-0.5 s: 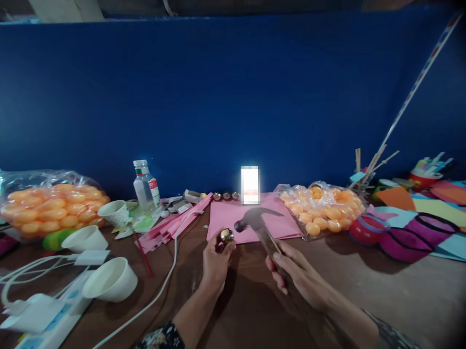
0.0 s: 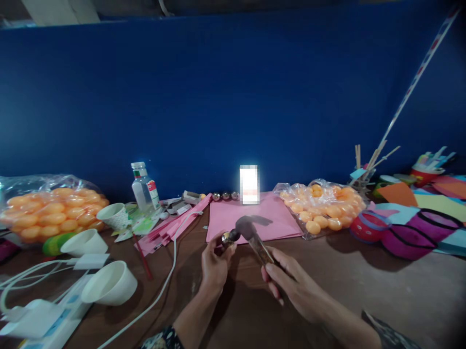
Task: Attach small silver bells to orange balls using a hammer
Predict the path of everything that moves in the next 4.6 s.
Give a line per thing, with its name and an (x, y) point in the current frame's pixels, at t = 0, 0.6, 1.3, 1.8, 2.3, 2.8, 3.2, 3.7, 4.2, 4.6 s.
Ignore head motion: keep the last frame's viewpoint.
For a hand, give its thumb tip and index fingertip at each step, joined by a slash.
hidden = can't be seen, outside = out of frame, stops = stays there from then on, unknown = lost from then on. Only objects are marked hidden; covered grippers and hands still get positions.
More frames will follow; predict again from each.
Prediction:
claw hammer with wooden handle: (263, 254) (268, 248) (263, 254) (262, 257) (267, 250) (266, 248) (273, 243) (265, 250) (266, 250) (268, 247)
right hand: (268, 261)/(266, 271) (270, 260)/(267, 269) (266, 267)/(261, 274) (265, 270)/(262, 279) (270, 263)/(267, 271) (269, 263)/(266, 273) (273, 254)/(271, 266) (269, 260)/(266, 270) stops

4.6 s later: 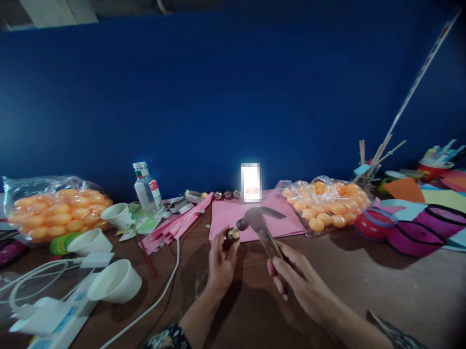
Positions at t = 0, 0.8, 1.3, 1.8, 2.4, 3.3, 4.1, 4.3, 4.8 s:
claw hammer with wooden handle: (271, 245) (266, 253) (270, 248) (265, 254) (268, 249) (269, 248) (269, 248) (267, 252) (289, 234)
right hand: (274, 257)/(270, 268) (270, 267)/(270, 278) (274, 262)/(271, 272) (270, 267)/(267, 277) (273, 258)/(271, 270) (273, 261)/(270, 270) (271, 263)/(269, 274) (272, 262)/(271, 273) (295, 244)/(288, 232)

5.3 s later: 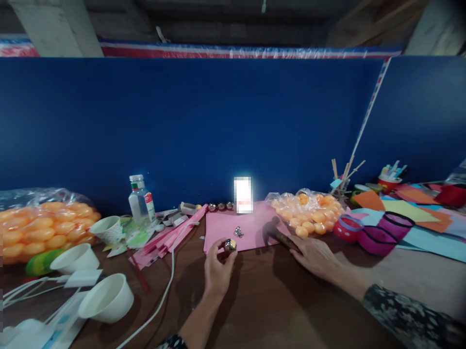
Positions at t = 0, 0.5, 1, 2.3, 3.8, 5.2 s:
right hand: (295, 248)/(283, 231) (294, 248)/(281, 232) (255, 242)/(254, 240) (244, 231)/(244, 232) (241, 246)/(239, 247) (245, 258)/(243, 260)

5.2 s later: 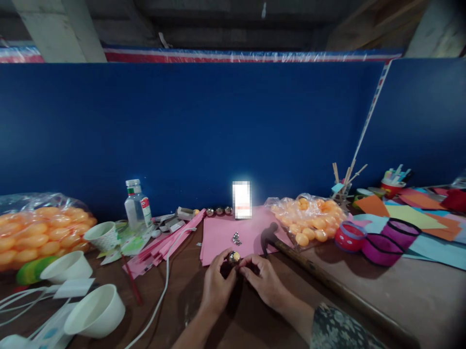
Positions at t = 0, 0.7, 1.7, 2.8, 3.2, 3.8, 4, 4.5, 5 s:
left hand: (235, 266)/(231, 249) (234, 266)/(232, 250) (236, 267)/(232, 253) (224, 256)/(232, 260) (230, 258)/(234, 257) (237, 266)/(232, 248) (238, 267)/(232, 251) stops
right hand: (243, 268)/(240, 270) (243, 269)/(240, 271) (243, 268)/(240, 269) (242, 265)/(243, 265) (243, 265)/(243, 266) (245, 261)/(244, 261) (244, 261)/(244, 262) stops

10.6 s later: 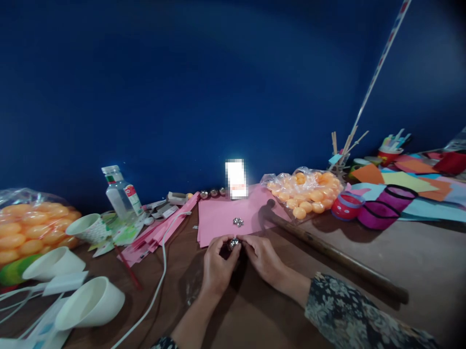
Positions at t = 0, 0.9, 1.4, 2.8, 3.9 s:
left hand: (237, 245)/(235, 237) (231, 241)/(227, 233) (231, 240)/(229, 234) (238, 244)/(234, 229) (234, 241)/(234, 227)

